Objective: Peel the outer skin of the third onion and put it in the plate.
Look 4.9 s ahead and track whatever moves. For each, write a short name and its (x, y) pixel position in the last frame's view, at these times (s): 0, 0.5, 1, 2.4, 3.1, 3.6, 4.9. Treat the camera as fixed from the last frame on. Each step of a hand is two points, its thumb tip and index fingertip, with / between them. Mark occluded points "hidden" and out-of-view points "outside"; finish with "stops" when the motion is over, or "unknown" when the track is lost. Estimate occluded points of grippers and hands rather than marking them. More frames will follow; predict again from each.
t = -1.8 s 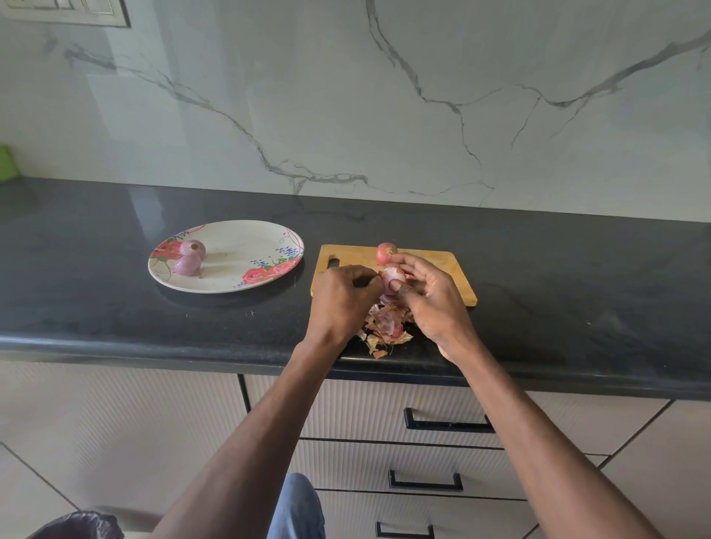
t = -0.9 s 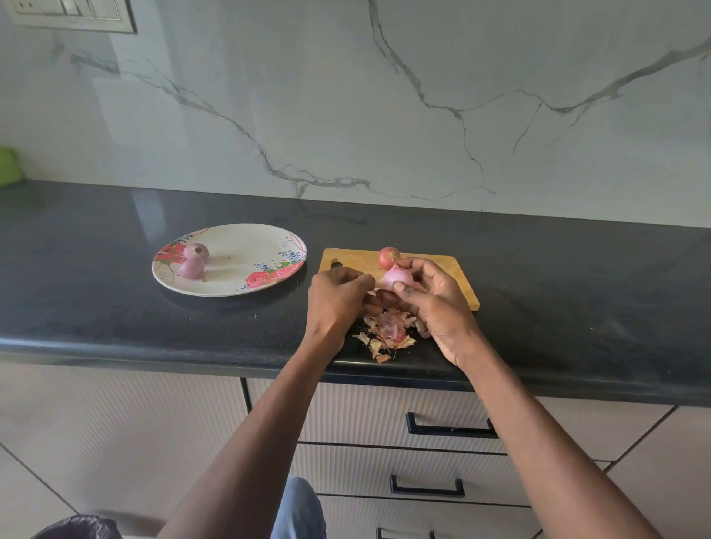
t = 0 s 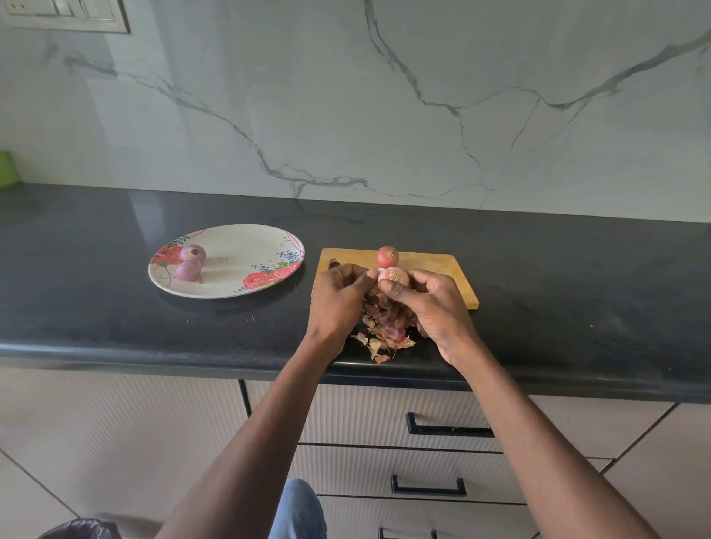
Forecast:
left hand: (373, 269)/(378, 285) (364, 269)/(370, 280) (354, 271)/(358, 277) (354, 270)/(360, 275) (384, 277)/(386, 266) (383, 275)/(386, 262) (386, 278)/(388, 284)
right hand: (381, 281)/(381, 276) (379, 283)/(395, 268) (380, 298)/(390, 258) (419, 273)/(393, 268) (393, 277)/(390, 265) (404, 267)/(397, 266) (395, 276)/(392, 270)

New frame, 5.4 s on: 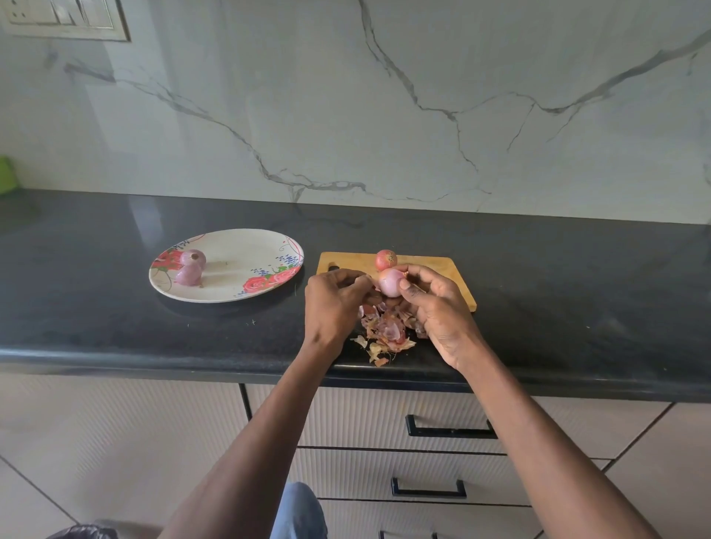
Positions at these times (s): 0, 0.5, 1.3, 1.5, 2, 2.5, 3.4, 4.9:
left hand: (366, 281)/(376, 285) (352, 282)/(363, 284) (381, 281)/(385, 273) (381, 282)/(389, 277) (385, 281)/(391, 276) (376, 282)/(384, 288) (352, 285)/(364, 290) (375, 287)/(381, 291)
right hand: (397, 283)/(390, 268) (394, 283)/(393, 270) (393, 291)/(402, 267) (392, 290)/(402, 266) (394, 287)/(403, 262) (388, 287)/(396, 262) (400, 288)/(399, 269) (391, 299)/(393, 274)

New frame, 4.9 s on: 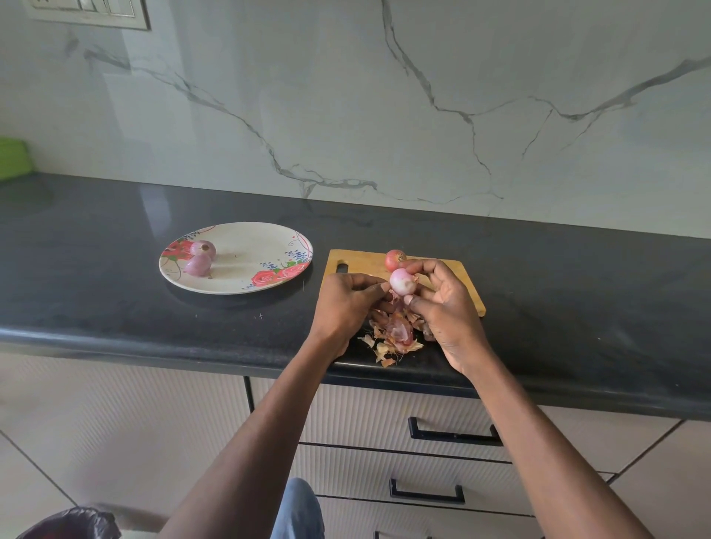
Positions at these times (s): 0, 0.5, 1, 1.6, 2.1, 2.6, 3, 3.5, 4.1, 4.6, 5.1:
small pink onion: (403, 282) (410, 281) (399, 282) (401, 282) (398, 286) (381, 281) (397, 285) (413, 281) (407, 288) (412, 286) (413, 287)
left hand: (385, 287)/(390, 291) (381, 286)/(389, 294) (378, 284)/(386, 292) (391, 262)/(381, 294) (378, 270)/(374, 289) (361, 269)/(362, 294) (378, 269)/(371, 294) (366, 273)/(370, 265) (389, 271)/(386, 294) (371, 284)/(374, 265) (396, 270)/(393, 284)
right hand: (400, 299)/(403, 275) (400, 286)/(403, 265) (412, 280)/(402, 268) (394, 279)/(395, 273) (392, 283)/(394, 280) (415, 278)/(409, 288) (390, 283)/(388, 271) (426, 262)/(408, 292) (414, 263)/(398, 306) (423, 271)/(401, 295) (422, 267)/(396, 303)

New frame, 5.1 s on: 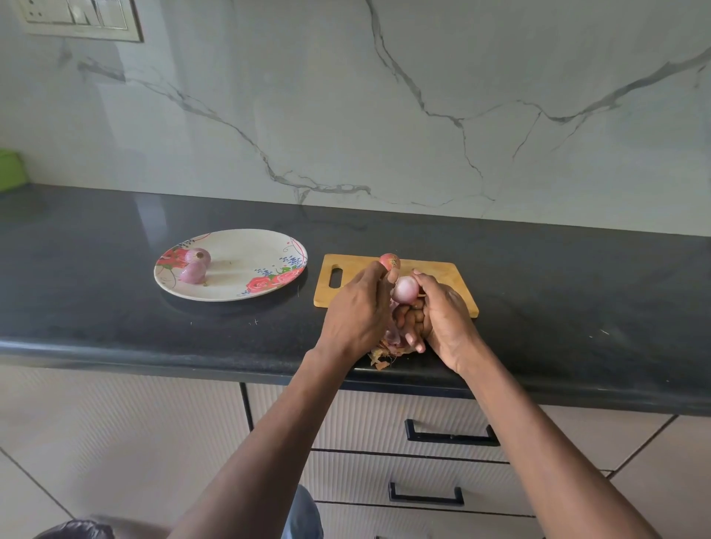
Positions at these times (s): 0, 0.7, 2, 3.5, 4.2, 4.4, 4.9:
left hand: (388, 274)/(386, 288) (366, 273)/(366, 293) (400, 296)/(393, 266) (383, 288)/(387, 276) (377, 287)/(385, 284) (376, 289)/(386, 287) (376, 293)/(383, 297)
right hand: (414, 270)/(390, 306) (414, 265)/(394, 303) (400, 278)/(401, 268) (386, 297)/(399, 262) (386, 297)/(395, 266) (385, 295)/(392, 266) (384, 294)/(388, 278)

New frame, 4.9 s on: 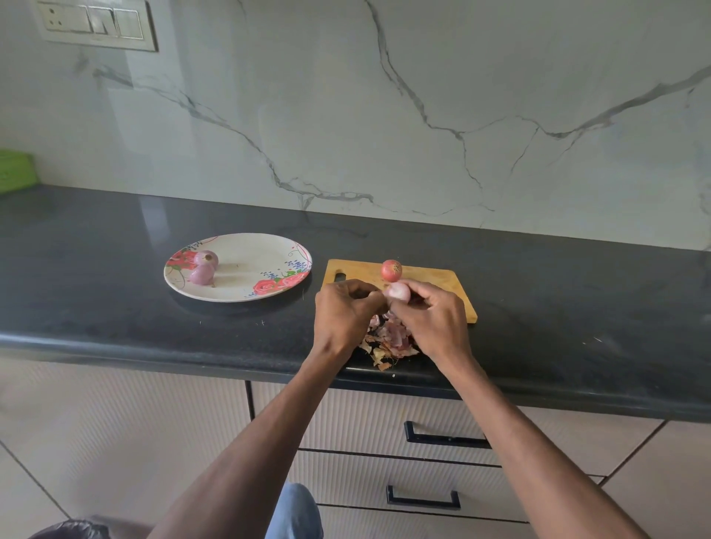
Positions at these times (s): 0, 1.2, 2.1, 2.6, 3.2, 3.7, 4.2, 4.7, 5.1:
right hand: (388, 298)/(391, 283) (390, 299)/(397, 272) (405, 289)/(397, 286) (401, 287)/(402, 282) (389, 294)/(394, 284) (396, 291)/(397, 278) (389, 295)/(392, 282) (393, 294)/(399, 279) (387, 299)/(394, 279)

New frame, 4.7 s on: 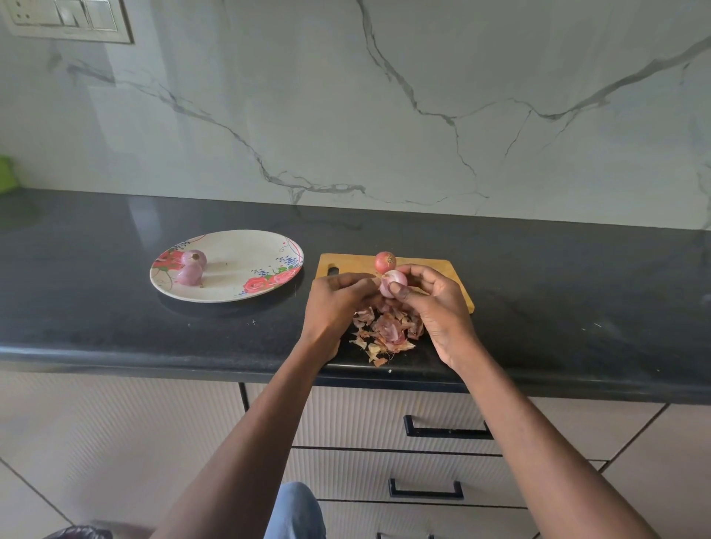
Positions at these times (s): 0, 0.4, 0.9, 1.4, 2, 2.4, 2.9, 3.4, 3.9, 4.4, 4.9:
left hand: (374, 282)/(381, 284) (376, 290)/(381, 287) (363, 290)/(369, 287) (370, 282)/(372, 265) (378, 285)/(389, 275) (378, 286)/(381, 279) (370, 279)/(381, 277) (379, 282)/(385, 269) (391, 283)/(388, 285) (370, 286)/(375, 285) (366, 284)/(368, 264)
right hand: (387, 287)/(392, 272) (381, 293)/(387, 271) (400, 279)/(395, 275) (401, 285)/(399, 267) (384, 287)/(384, 261) (381, 294)/(382, 273) (393, 290)/(397, 271) (380, 294)/(391, 263) (384, 295)/(383, 272) (380, 296)/(382, 267) (387, 296)/(406, 275)

